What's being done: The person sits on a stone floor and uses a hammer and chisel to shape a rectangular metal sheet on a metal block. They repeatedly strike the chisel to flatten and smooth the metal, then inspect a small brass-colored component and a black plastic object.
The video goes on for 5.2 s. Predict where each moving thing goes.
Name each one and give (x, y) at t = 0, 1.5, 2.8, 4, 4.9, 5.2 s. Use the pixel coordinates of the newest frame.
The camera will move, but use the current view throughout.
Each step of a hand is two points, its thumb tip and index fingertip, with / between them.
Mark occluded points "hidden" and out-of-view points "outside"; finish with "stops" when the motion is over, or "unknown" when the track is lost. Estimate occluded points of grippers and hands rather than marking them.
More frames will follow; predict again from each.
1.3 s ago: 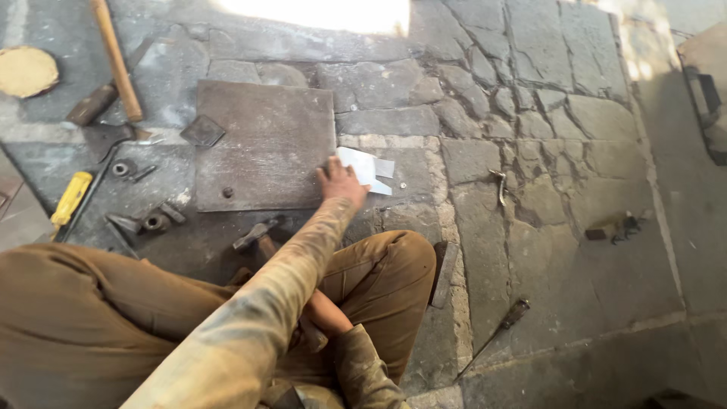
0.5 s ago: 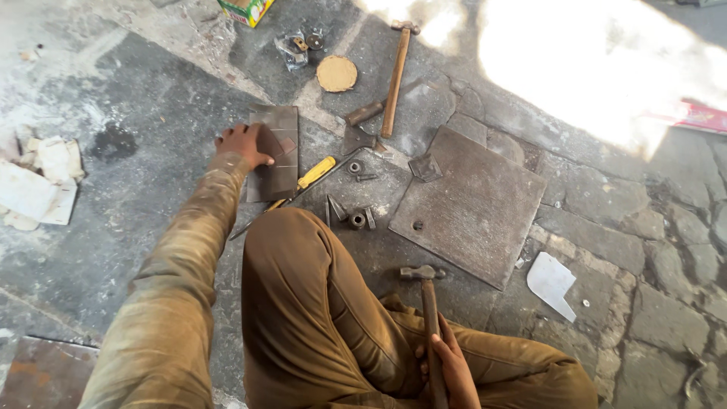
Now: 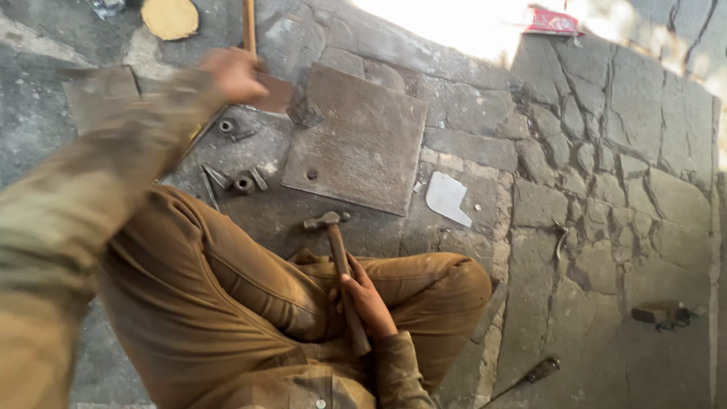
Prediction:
ball-peen hammer with dark wooden handle: (343, 268) (504, 184) (435, 179) (387, 188) (369, 276) (370, 273)
small dark metal block: (304, 114) (379, 149) (366, 162) (346, 153) (313, 139) (310, 139)
small rust-brown square metal piece: (271, 94) hidden hidden (363, 156) (371, 152) (378, 160)
left hand: (252, 94)/(252, 83) (381, 170)/(371, 139) (366, 177)/(356, 154) (352, 173)/(340, 146) (370, 160)/(364, 150) (352, 158)/(341, 126)
right hand: (343, 274)/(343, 251) (472, 238)/(514, 212) (414, 224)/(444, 195) (368, 216)/(395, 183) (371, 297)/(368, 267) (373, 293)/(370, 265)

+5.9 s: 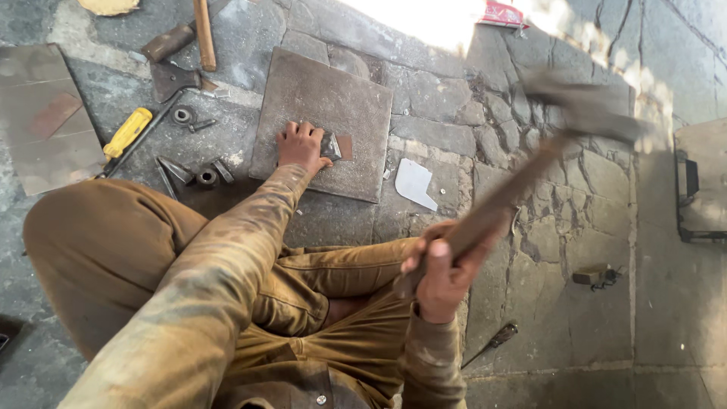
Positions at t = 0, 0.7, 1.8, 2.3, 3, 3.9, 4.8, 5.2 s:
ball-peen hammer with dark wooden handle: (511, 191) (535, 176) (407, 170) (380, 194) (308, 275) (314, 266) (304, 277) (302, 274)
small dark metal block: (326, 147) (331, 146) (340, 152) (341, 155) (280, 130) (280, 130) (280, 130) (277, 124)
small rust-brown square metal piece: (342, 147) (342, 147) hidden hidden (342, 158) (401, 188) stops
small grey and rust metal strip: (55, 116) (55, 116) (55, 116) (55, 116) (55, 116) hidden (334, 145) (325, 159)
left hand: (332, 167)/(320, 136) (333, 166)/(327, 136) (342, 168)/(333, 142) (339, 172)/(331, 146) (332, 172)/(328, 140) (184, 89)/(181, 78) (315, 145)/(317, 138) (283, 142)/(256, 111)
right hand: (432, 243)/(476, 216) (431, 217)/(465, 193) (382, 224)/(419, 193) (357, 226)/(388, 194) (317, 292)/(307, 266) (325, 282)/(322, 259) (311, 287)/(307, 262) (309, 288)/(306, 260)

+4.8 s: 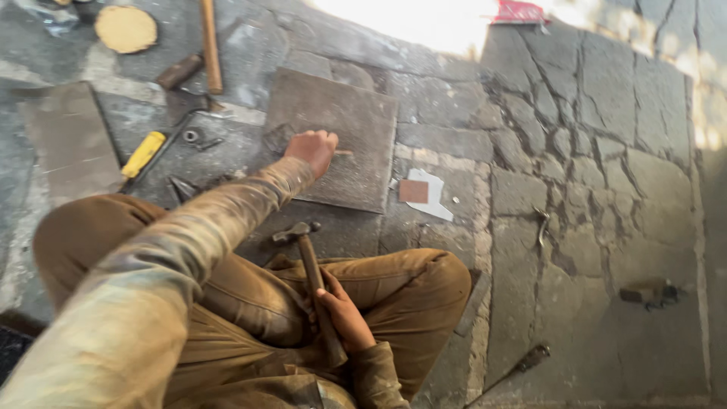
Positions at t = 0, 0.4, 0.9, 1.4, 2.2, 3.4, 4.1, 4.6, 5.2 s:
ball-peen hammer with dark wooden handle: (314, 282) (312, 279) (402, 205) (410, 170) (358, 269) (326, 289) stops
small dark metal block: (278, 139) (283, 135) (328, 165) (331, 166) (316, 142) (296, 146) (296, 146) (300, 143) (306, 139)
small grey and rust metal strip: (341, 152) (413, 183) stops
large rectangular metal sheet: (70, 143) (70, 143) (70, 143) (70, 143) (70, 143) (70, 143) (37, 148) (334, 103) (340, 134)
left hand: (323, 153)/(325, 147) (294, 153)/(267, 126) (331, 182)/(324, 152) (337, 181)/(328, 157) (324, 162)/(305, 140) (183, 118)/(168, 106) (64, 158)/outside (314, 120)/(314, 116) (313, 156)/(289, 133)
right hand: (319, 291)/(318, 268) (318, 293)/(317, 266) (375, 255)/(412, 218) (386, 212)/(426, 178) (348, 292)/(366, 259) (332, 296)/(329, 273) (332, 294)/(331, 273) (327, 292)/(329, 268) (331, 296)/(333, 270)

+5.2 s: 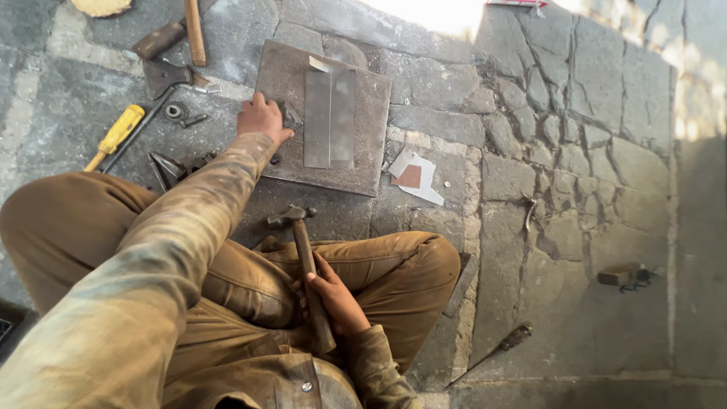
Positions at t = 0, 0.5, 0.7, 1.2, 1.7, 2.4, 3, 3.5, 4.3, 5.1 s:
ball-peen hammer with dark wooden handle: (308, 267) (365, 218) (411, 187) (379, 195) (352, 194) (372, 188) (363, 189) (364, 202) (394, 199) (384, 202)
small dark metal block: (286, 115) (316, 154) (318, 156) (318, 159) (332, 159) (333, 160) (339, 158) (342, 162) hidden (305, 221)
large rectangular metal sheet: (331, 116) (331, 116) (331, 116) (331, 116) (331, 116) (331, 116) (331, 116) (331, 116) (322, 106) (303, 114)
left hand: (292, 134)/(267, 108) (318, 174)/(312, 145) (318, 174)/(312, 147) (325, 177)/(316, 148) (335, 179)/(330, 151) (333, 178)/(329, 156) (336, 179)/(330, 159) (335, 171)/(334, 157) (340, 162)/(312, 126) (308, 165)/(302, 129)
right hand: (311, 275)/(312, 250) (351, 256)/(378, 218) (361, 232)/(406, 204) (363, 227)/(396, 195) (346, 219)/(364, 201) (358, 221)/(388, 188) (346, 217)/(374, 184) (348, 225)/(376, 198) (369, 222)/(382, 206) (362, 221)/(372, 209)

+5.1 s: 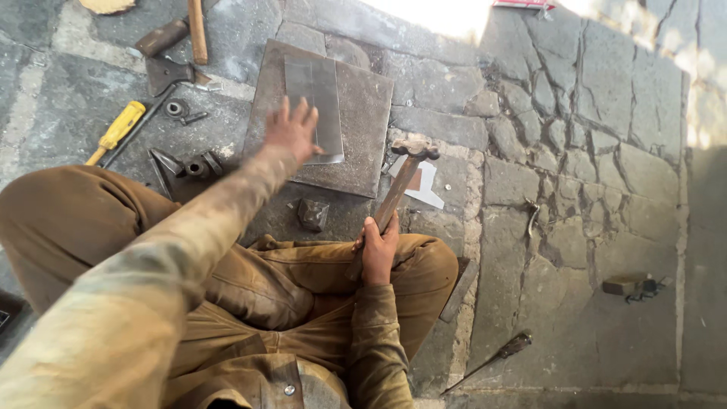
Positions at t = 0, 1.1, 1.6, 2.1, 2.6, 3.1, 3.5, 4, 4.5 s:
ball-peen hammer with dark wooden handle: (392, 199) (350, 179) (460, 150) (373, 169) (383, 182) (372, 184) (368, 187) (371, 176) (373, 198)
small dark metal block: (312, 215) (313, 145) (317, 141) (316, 141) (324, 149) (342, 141) (355, 148) (328, 223) (328, 223)
large rectangular metal sheet: (315, 109) (320, 105) (320, 105) (320, 105) (320, 105) (320, 105) (320, 105) (314, 92) (317, 103)
left hand: (317, 160)/(313, 123) (319, 166)/(311, 140) (329, 164)/(321, 137) (330, 167)/(321, 142) (331, 170)/(325, 148) (345, 171)/(337, 148) (348, 164)/(342, 144) (344, 183)/(337, 156) (335, 134)/(337, 130)
right hand: (369, 217)/(380, 206) (337, 214)/(367, 182) (395, 208)/(453, 179) (353, 214)/(385, 183) (363, 218)/(398, 188) (357, 208)/(388, 178) (353, 213)/(379, 187) (354, 199)/(382, 176) (355, 218)/(385, 196)

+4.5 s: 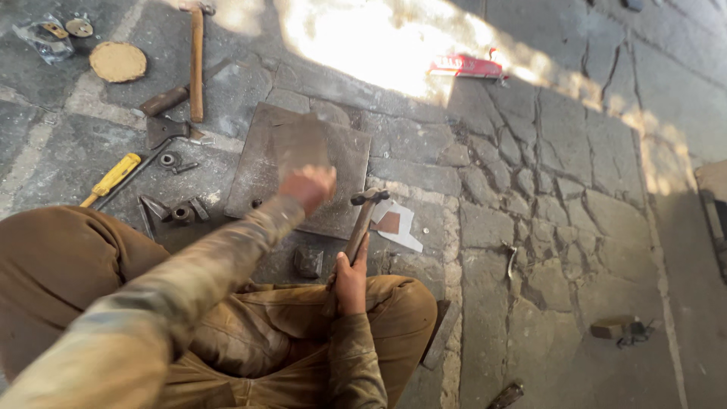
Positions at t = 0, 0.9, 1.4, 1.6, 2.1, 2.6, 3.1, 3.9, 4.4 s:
ball-peen hammer with dark wooden handle: (357, 236) (382, 261) (407, 247) (436, 242) (387, 222) (355, 223) (384, 205) (304, 208) (304, 183)
small dark metal block: (308, 262) (303, 240) (329, 220) (335, 200) (330, 188) (331, 182) (334, 167) (250, 161) (213, 149)
large rectangular metal sheet: (302, 153) (294, 182) stops
left hand: (319, 180)/(321, 176) (311, 229)/(306, 225) (323, 246)/(318, 215) (338, 221)/(332, 197) (340, 217)/(335, 194) (339, 216)/(337, 194) (338, 199)/(339, 179) (291, 195)/(278, 171) (268, 185)/(249, 164)
right hand: (340, 256)/(368, 234) (350, 250)/(356, 249) (374, 262)/(392, 251) (401, 274)/(419, 258) (368, 245)/(400, 222) (338, 244)/(368, 217) (360, 233)/(392, 213) (296, 231)/(315, 196) (287, 210)/(314, 176)

